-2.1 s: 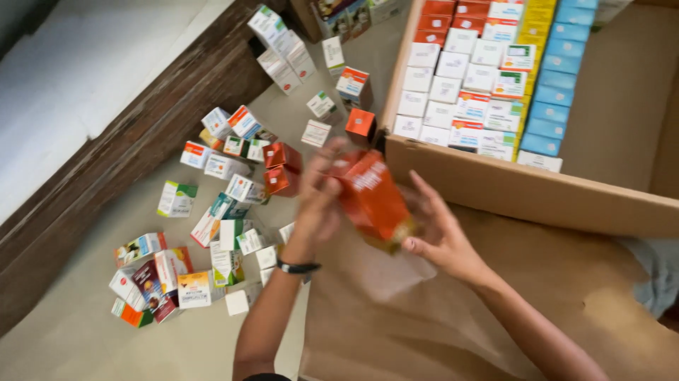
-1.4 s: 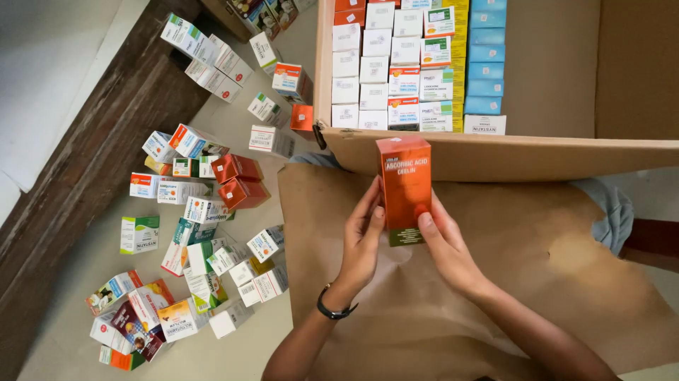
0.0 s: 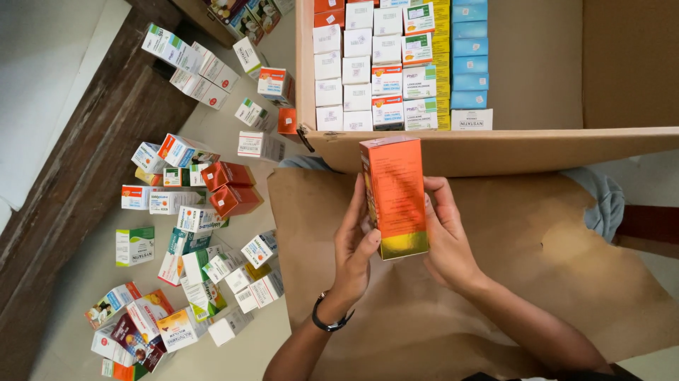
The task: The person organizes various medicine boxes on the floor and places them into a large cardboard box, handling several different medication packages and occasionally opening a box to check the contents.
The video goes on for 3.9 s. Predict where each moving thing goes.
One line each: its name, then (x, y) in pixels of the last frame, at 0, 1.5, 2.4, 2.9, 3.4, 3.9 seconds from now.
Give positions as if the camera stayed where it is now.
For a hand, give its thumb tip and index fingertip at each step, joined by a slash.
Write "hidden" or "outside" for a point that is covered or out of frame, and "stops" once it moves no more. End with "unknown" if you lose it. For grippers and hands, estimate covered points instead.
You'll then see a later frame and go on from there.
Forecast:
orange Ceelin ascorbic acid syrup box: (396, 197) (396, 200) (393, 215) (386, 200) (389, 216) (382, 210)
left hand: (378, 231)/(361, 177) (384, 237)/(361, 179) (400, 260)/(388, 210) (404, 238)/(367, 185) (397, 237)/(378, 187) (387, 231)/(379, 192)
right hand: (424, 197)/(415, 187) (423, 216)/(414, 189) (416, 216)/(411, 205) (443, 189)/(424, 189) (406, 240)/(404, 179) (406, 227)/(401, 166)

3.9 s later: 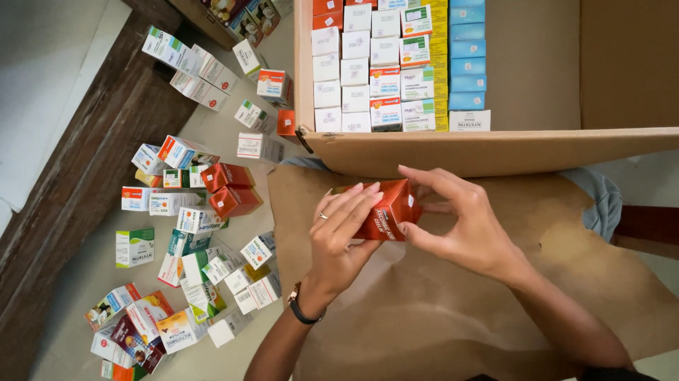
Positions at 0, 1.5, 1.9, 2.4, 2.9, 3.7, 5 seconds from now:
orange Ceelin ascorbic acid syrup box: (380, 211) (380, 210) (381, 205) (387, 203) (383, 197) (386, 197) (410, 200)
left hand: (385, 231)/(376, 192) (378, 230)/(351, 212) (375, 223)/(365, 222) (379, 219)/(367, 183) (376, 215)/(361, 183) (383, 213)/(362, 195) (403, 224)/(407, 201)
right hand: (404, 227)/(398, 167) (439, 178)/(448, 152) (438, 181)/(424, 169) (441, 195)/(417, 189) (420, 223)/(414, 205) (428, 242)/(434, 221) (460, 232)/(475, 218)

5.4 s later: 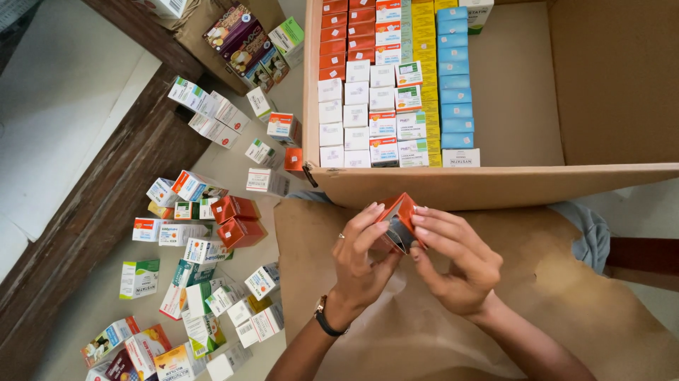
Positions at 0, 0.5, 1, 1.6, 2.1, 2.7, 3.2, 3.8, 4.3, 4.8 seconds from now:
orange Ceelin ascorbic acid syrup box: (398, 223) (396, 221) (396, 222) (416, 229) (441, 187) (425, 182) outside outside outside outside
left hand: (403, 247)/(384, 222) (400, 247)/(385, 217) (400, 246)/(385, 212) (415, 255)/(395, 206) (422, 174)/(416, 127) (416, 158)/(415, 124) outside outside outside (199, 61)/(182, 55)
right hand: (416, 242)/(421, 228) (411, 245)/(407, 234) (404, 253)/(396, 234) (427, 272)/(433, 188) (420, 227)/(452, 163) (436, 200)/(465, 138) (457, 22)/outside (429, 1)/outside (429, 6)/outside (445, 25)/(447, 4)

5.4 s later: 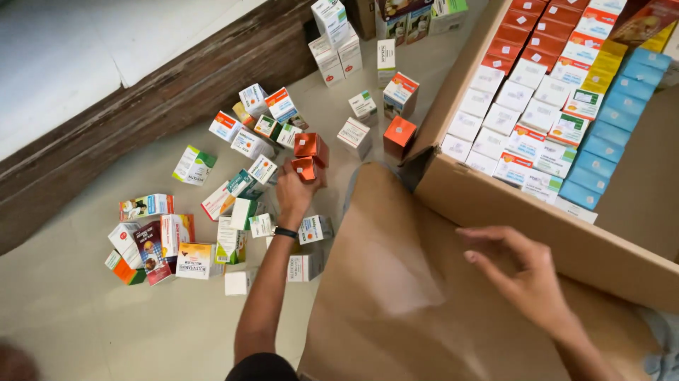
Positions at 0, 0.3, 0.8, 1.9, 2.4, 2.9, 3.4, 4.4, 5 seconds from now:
orange Ceelin ascorbic acid syrup box: (308, 171) (301, 176) (434, 222) (485, 215) (503, 224) (498, 232) (494, 233) (515, 249) (512, 240)
left hand: (322, 176)/(289, 159) (311, 182)/(278, 159) (418, 195)/(403, 149) (474, 217)/(483, 205) (466, 217)/(476, 198) (491, 247)/(488, 206) (501, 256)/(480, 205) (500, 266)/(510, 224) (485, 256)/(518, 224)
right hand: (473, 257)/(472, 235) (463, 270)/(459, 251) (443, 271)/(460, 217) (489, 260)/(514, 223) (527, 260)/(514, 231) (533, 258)/(498, 241) (522, 257)/(504, 233) (551, 268)/(573, 230) (547, 270)/(560, 231)

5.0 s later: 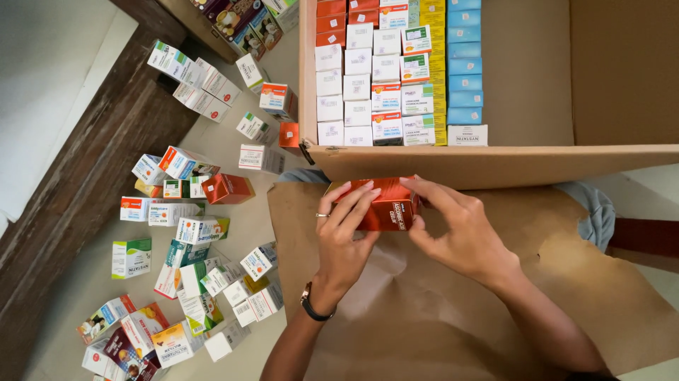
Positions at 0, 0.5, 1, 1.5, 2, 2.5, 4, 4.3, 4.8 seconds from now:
orange Ceelin ascorbic acid syrup box: (380, 205) (379, 207) (382, 212) (387, 206) (395, 213) (392, 215) (398, 204) (389, 204) (388, 207)
left hand: (373, 227)/(376, 189) (370, 226)/(367, 192) (381, 231)/(361, 190) (391, 231)/(356, 202) (400, 222)/(376, 190) (352, 212)/(361, 202) (391, 239)/(365, 190) (379, 221)/(368, 182) (378, 227)/(371, 189)
right hand: (416, 219)/(407, 180) (424, 213)/(434, 198) (434, 181)/(445, 172) (388, 245)/(419, 169) (397, 236)/(421, 174) (399, 237)/(423, 172) (391, 231)/(432, 206) (407, 236)/(424, 222) (411, 233)/(390, 208)

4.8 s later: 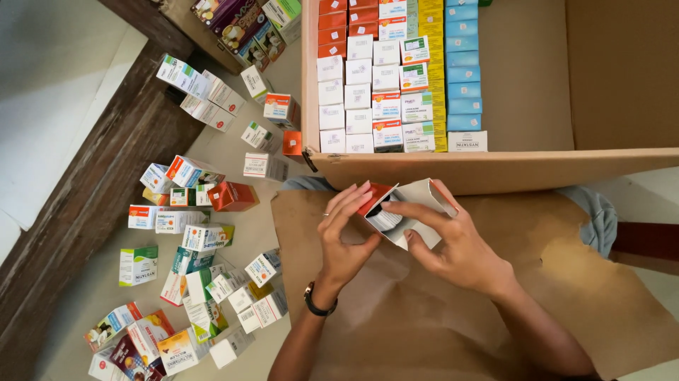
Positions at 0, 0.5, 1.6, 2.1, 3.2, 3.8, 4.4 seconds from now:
left hand: (378, 231)/(371, 193) (385, 230)/(371, 198) (391, 234)/(358, 187) (403, 240)/(375, 213) (402, 238)/(363, 206) (405, 240)/(376, 214) (409, 240)/(365, 199)
right hand: (410, 235)/(389, 211) (405, 245)/(396, 229) (410, 236)/(423, 203) (408, 224)/(404, 212) (400, 229)/(397, 218) (398, 234)/(391, 221) (397, 231)/(409, 189)

